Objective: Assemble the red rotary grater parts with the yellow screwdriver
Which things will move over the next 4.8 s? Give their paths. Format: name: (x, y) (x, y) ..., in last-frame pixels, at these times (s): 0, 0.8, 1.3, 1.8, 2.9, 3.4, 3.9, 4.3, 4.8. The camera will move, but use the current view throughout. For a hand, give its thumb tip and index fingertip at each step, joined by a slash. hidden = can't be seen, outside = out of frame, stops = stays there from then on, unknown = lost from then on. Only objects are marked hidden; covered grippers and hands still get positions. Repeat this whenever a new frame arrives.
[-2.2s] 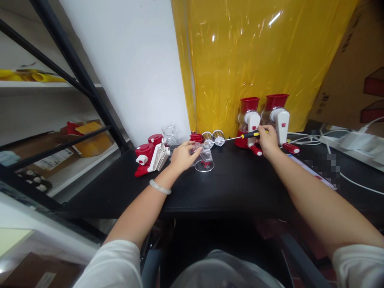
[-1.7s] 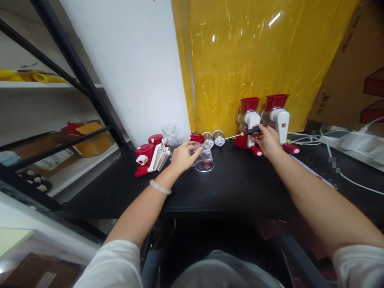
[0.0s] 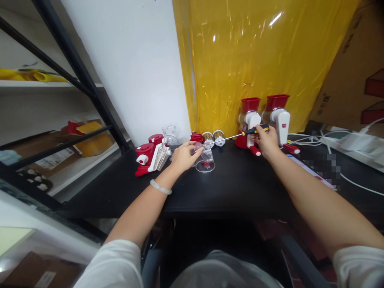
right hand: (254, 123)/(262, 126) (255, 124)/(261, 125) (252, 126)/(260, 124) (253, 125)/(261, 124) (264, 121)/(262, 129) (266, 121)/(263, 129) unknown

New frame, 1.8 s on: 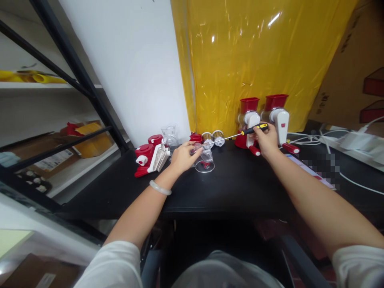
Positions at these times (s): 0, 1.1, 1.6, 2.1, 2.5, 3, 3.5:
right hand: (253, 125)/(261, 123) (264, 121)/(262, 129) (266, 121)/(263, 129) unknown

